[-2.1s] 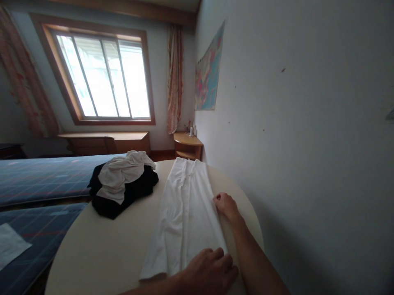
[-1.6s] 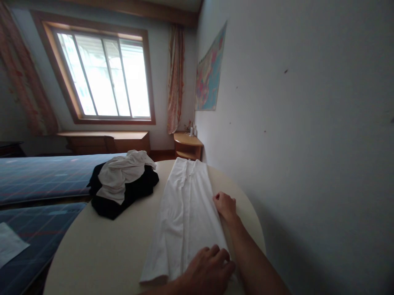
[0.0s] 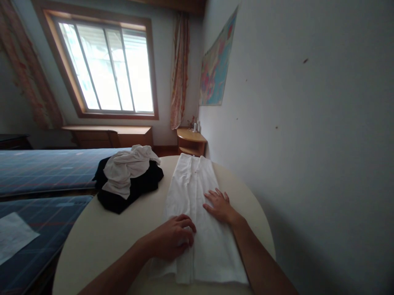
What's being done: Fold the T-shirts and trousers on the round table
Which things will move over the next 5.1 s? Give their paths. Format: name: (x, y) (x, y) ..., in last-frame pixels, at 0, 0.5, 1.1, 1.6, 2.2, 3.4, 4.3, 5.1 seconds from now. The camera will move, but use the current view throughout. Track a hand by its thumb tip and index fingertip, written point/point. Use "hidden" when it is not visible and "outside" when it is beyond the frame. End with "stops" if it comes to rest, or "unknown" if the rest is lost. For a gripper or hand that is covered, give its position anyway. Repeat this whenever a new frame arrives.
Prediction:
left hand: (184, 246)/(192, 250) (189, 249)/(199, 247) (211, 283)/(210, 275) (215, 280)/(217, 270) unknown
right hand: (205, 205)/(204, 195) (207, 202)/(207, 197) (221, 191)/(222, 194) (220, 194)/(222, 197) (222, 193)/(224, 196) (219, 188)/(221, 190) (219, 188)/(221, 189) (218, 186)/(216, 182)

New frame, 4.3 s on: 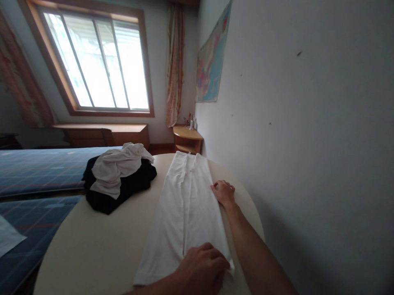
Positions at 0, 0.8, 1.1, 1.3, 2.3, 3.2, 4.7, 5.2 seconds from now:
white T-shirt: (188, 211) (187, 213) (188, 213) (188, 213) (175, 200) (177, 201) stops
left hand: (223, 274)/(229, 272) (239, 287)/(234, 285) unknown
right hand: (213, 186)/(215, 187) (212, 183)/(210, 180) (214, 182)/(212, 179) (208, 185)/(207, 179) (184, 175)/(184, 176) (184, 183)/(186, 176) (182, 171)/(182, 171) (176, 176)/(178, 171)

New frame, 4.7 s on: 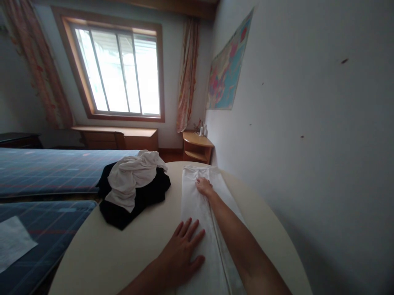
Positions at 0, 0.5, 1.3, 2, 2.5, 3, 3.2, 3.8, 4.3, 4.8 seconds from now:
white T-shirt: (206, 225) (208, 229) (212, 239) (212, 239) (212, 239) (216, 253) (215, 248) (215, 245) (218, 259) (217, 240)
left hand: (201, 261)/(206, 232) (201, 259)/(206, 231) (194, 244)/(196, 224) (189, 248)/(191, 222) outside/(199, 292) outside outside outside/(183, 290) outside (176, 233)/(180, 229)
right hand: (196, 183)/(195, 182) (191, 188)/(192, 183) (194, 200)/(197, 190) (193, 238)/(193, 219) outside/(201, 287) outside outside outside/(224, 284) outside (257, 242)/(259, 248)

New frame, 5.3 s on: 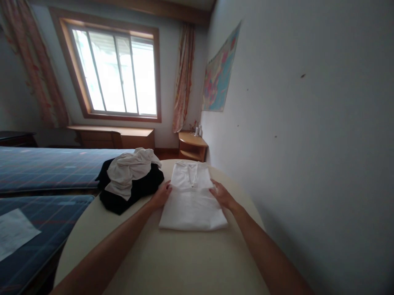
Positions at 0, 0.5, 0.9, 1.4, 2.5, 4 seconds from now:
white T-shirt: (193, 199) (192, 199) (190, 230) (189, 248) (192, 227) (189, 254)
left hand: (176, 186)/(175, 184) (171, 229)/(176, 226) (157, 279)/(162, 278) (173, 237)/(179, 225) (177, 183)/(178, 182) (179, 222)/(179, 207)
right hand: (209, 188)/(209, 182) (202, 230)/(200, 226) (206, 287)/(202, 288) (200, 238)/(199, 233) (207, 184)/(207, 185) (198, 222)/(199, 208)

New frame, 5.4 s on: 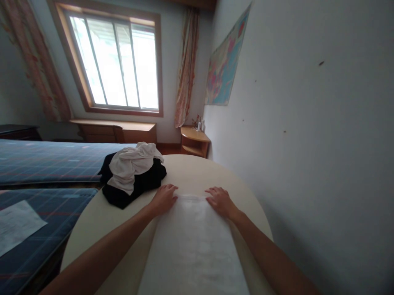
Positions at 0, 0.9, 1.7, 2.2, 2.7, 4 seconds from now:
white T-shirt: (193, 244) (192, 246) (196, 218) (197, 230) (195, 235) (198, 231)
left hand: (176, 196)/(179, 189) (170, 201)/(171, 195) (178, 173)/(179, 169) (169, 202)/(170, 197) (150, 250)/(164, 245) (170, 202)/(176, 197)
right hand: (207, 196)/(204, 192) (213, 205)/(214, 201) (218, 176)/(217, 173) (227, 205)/(224, 198) (237, 263)/(223, 254) (178, 273)/(171, 238)

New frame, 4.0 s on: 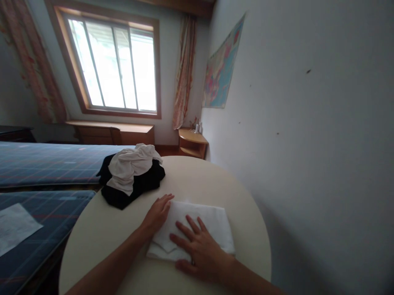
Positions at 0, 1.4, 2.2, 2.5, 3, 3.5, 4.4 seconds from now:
white T-shirt: (197, 228) (231, 181) stops
off-white T-shirt: (130, 165) (130, 165) (130, 165) (133, 164) (135, 166) (164, 187) (184, 209)
left hand: (170, 202)/(175, 197) (178, 221)/(180, 207) (170, 197)/(171, 188) (142, 165)/(140, 154) (156, 165)/(160, 163) (189, 211)/(193, 198) (178, 198)/(176, 190)
right hand: (178, 268)/(170, 235) (211, 176)/(216, 172) (198, 199)/(203, 190) (198, 199)/(203, 190) (198, 199)/(203, 190) (195, 208)/(191, 200) (200, 202)/(199, 188)

